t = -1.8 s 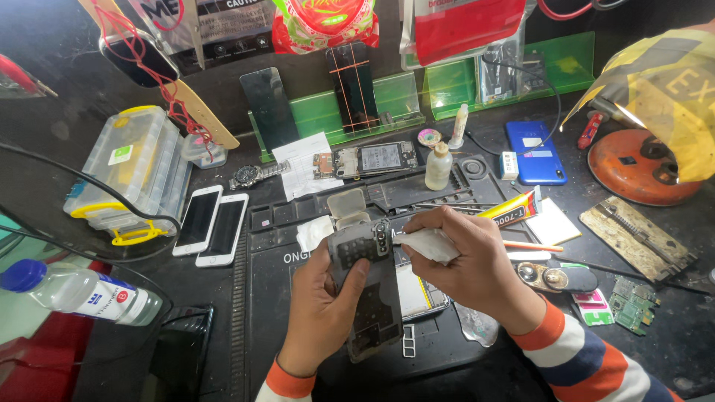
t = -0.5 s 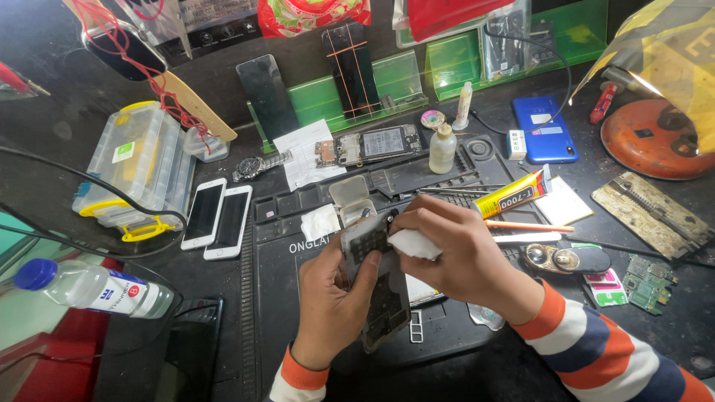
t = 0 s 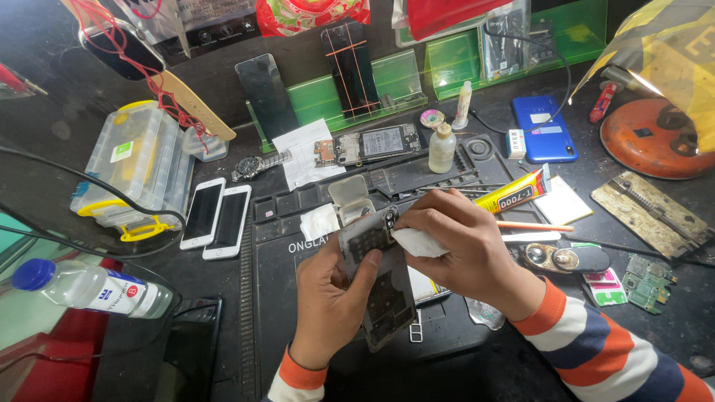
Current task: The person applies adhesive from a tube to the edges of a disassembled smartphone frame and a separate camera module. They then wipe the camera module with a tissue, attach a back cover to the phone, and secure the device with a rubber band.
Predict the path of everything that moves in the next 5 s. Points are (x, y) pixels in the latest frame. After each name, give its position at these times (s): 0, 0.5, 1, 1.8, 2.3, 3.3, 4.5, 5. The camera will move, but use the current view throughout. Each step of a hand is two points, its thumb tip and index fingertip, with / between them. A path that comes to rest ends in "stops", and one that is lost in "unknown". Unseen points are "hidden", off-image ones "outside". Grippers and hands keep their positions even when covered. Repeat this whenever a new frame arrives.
crumpled white tissue: (419, 242) (441, 227) (419, 241) (443, 229) (431, 242) (429, 237) (439, 237) (418, 254)
left hand: (374, 253)/(369, 219) (371, 253)/(369, 219) (377, 255)/(372, 218) (375, 257)/(371, 219) (386, 261)/(384, 226) (386, 260)/(384, 255) (380, 257)/(377, 252) (380, 256)/(379, 235)
right hand: (402, 239)/(400, 225) (417, 233)/(415, 227) (402, 245)/(400, 232) (413, 235)/(416, 229) (407, 237)/(410, 223) (411, 233)/(411, 220) (413, 239)/(416, 235) (409, 250)/(403, 239)

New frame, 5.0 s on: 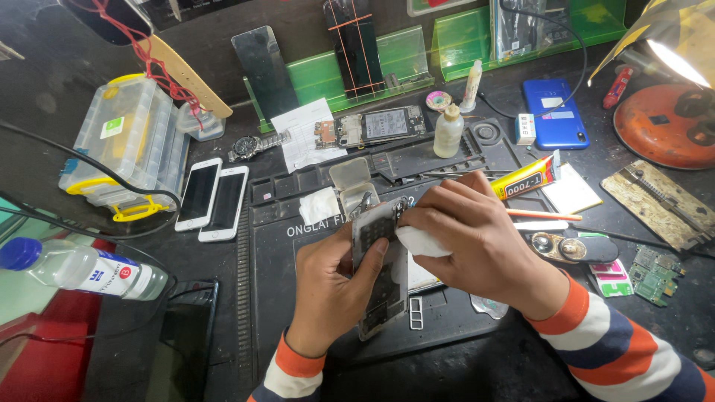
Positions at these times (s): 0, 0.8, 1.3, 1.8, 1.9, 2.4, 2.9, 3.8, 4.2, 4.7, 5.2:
iridescent blue phone back cover: (382, 268) (386, 266) (366, 254) (362, 248) (362, 247) (367, 247) (398, 212) (393, 239) (395, 257) (391, 264) (389, 267)
crumpled white tissue: (421, 241) (432, 239) (502, 171) (500, 180) (494, 184) (462, 206) (464, 189) (466, 162) stops
left hand: (381, 243)/(380, 220) (383, 244)/(382, 217) (358, 232)/(358, 212) (353, 231)/(353, 210) (354, 231)/(354, 211) (356, 231)/(357, 208) (313, 231)/(283, 162) (352, 319)/(326, 221) (361, 313)/(337, 243) (353, 308)/(316, 260) (354, 312)/(329, 246)
right hand: (412, 237)/(406, 225) (411, 237)/(413, 222) (480, 178)/(479, 167) (468, 182)/(463, 160) (443, 203)/(431, 211) (412, 236)/(395, 252) (447, 255)/(395, 195) (434, 275)/(419, 217) (429, 290)/(414, 232) (436, 289)/(427, 247) (431, 292)/(410, 232)

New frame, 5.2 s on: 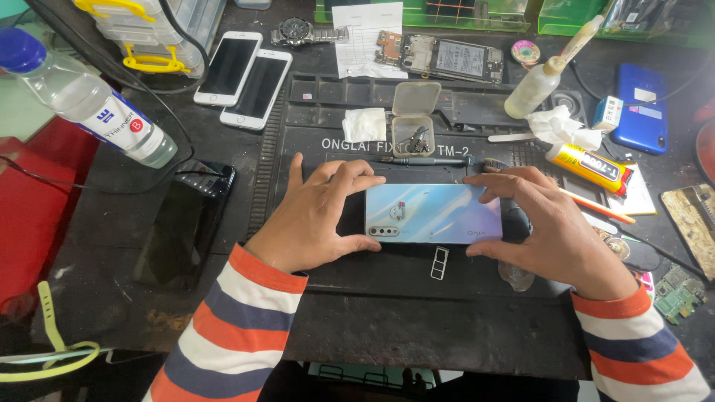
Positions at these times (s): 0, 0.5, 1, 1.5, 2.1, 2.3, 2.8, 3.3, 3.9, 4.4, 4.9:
iridescent blue phone back cover: (433, 214) (433, 215) (431, 213) (430, 214) (430, 215) (430, 214) (430, 214) (430, 216) (429, 215) (438, 203) (427, 192)
smartphone body with black screen: (431, 218) (431, 218) (431, 218) (431, 218) (431, 218) (431, 218) (431, 218) (431, 218) (430, 217) (439, 203) (429, 191)
left hand: (379, 249)/(375, 173) (378, 250)/(372, 175) (372, 253)/(377, 192) (365, 253)/(370, 214) (378, 252)/(372, 226) (378, 251)/(373, 227) (378, 251)/(372, 228) (378, 250)/(373, 226) (377, 252)/(372, 226) (381, 230)/(375, 205) (386, 181)/(380, 169)
right hand: (470, 252)/(471, 185) (468, 250)/(474, 198) (469, 246)/(453, 219) (468, 246)/(453, 221) (465, 246)/(452, 223) (465, 247)/(451, 223) (469, 252)/(451, 224) (468, 254)/(451, 221) (471, 255)/(451, 222) (474, 233)/(465, 209) (462, 223)/(454, 204)

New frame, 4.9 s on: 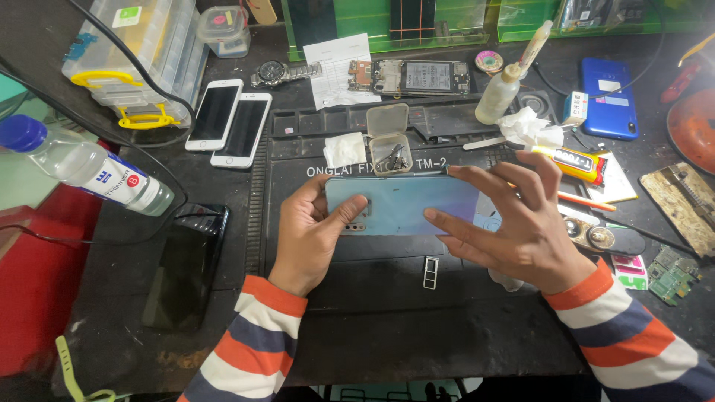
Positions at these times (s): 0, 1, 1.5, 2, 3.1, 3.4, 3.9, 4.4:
iridescent blue phone back cover: (402, 205) (416, 220) (405, 213) (406, 217) (400, 180) (371, 161) (340, 154) (340, 153)
smartphone body with black screen: (402, 204) (418, 215) (406, 210) (407, 216) (401, 180) (372, 160) (341, 154) (340, 153)
left hand: (363, 200)/(357, 189) (398, 213)/(389, 202) (385, 206)/(375, 197) (433, 193)/(423, 167) (406, 160)/(389, 151) (366, 140)/(349, 132) (365, 139)/(332, 121) (368, 147)/(343, 114)
right hand: (438, 230)/(426, 213) (449, 199)/(442, 179) (468, 181)/(458, 174) (443, 151)/(429, 150) (429, 154)/(423, 152) (418, 169)/(412, 172) (412, 175)/(405, 172) (414, 170)/(402, 160)

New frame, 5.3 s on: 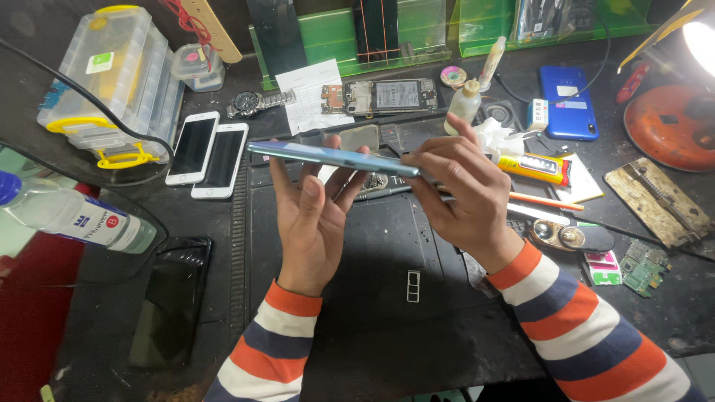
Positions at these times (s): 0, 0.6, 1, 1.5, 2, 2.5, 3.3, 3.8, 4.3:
iridescent blue phone back cover: (333, 155) hidden hidden hidden hidden hidden (354, 243) (374, 272) (367, 271)
smartphone body with black screen: (333, 159) (372, 205) (331, 210) (328, 215) (336, 234) (338, 204) (359, 243) (380, 272) (373, 271)
SIM card tray: (413, 286) (413, 286) (413, 286) (407, 267) (418, 199) (384, 233) (427, 177) (420, 199) hidden
left hand: (315, 177)/(283, 137) (393, 212)/(381, 179) (316, 177)/(314, 172) (310, 181)/(311, 173) (323, 202)/(324, 189) (307, 168)/(315, 147) (368, 191)/(375, 171) (402, 216)/(420, 201) (397, 212)/(415, 200)
right hand: (412, 168)/(412, 161) (405, 186)/(396, 174) (431, 261)/(414, 260) (410, 265)/(411, 259) (434, 201)/(426, 191) (387, 229)/(384, 233) (435, 181)/(435, 153) (430, 202)/(427, 202) (442, 196)/(412, 221)

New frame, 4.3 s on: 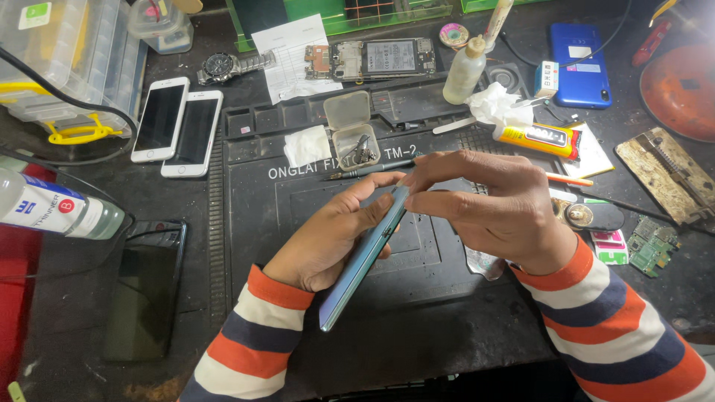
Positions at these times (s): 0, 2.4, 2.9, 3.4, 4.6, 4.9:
smartphone body with black screen: (364, 259) (337, 194) (336, 194) (334, 199) (334, 189) (340, 186)
left hand: (391, 194)/(410, 179) (348, 169)/(356, 139) (347, 168)/(357, 142) (348, 170)/(357, 144) (333, 164)/(333, 139) (342, 163)/(334, 136)

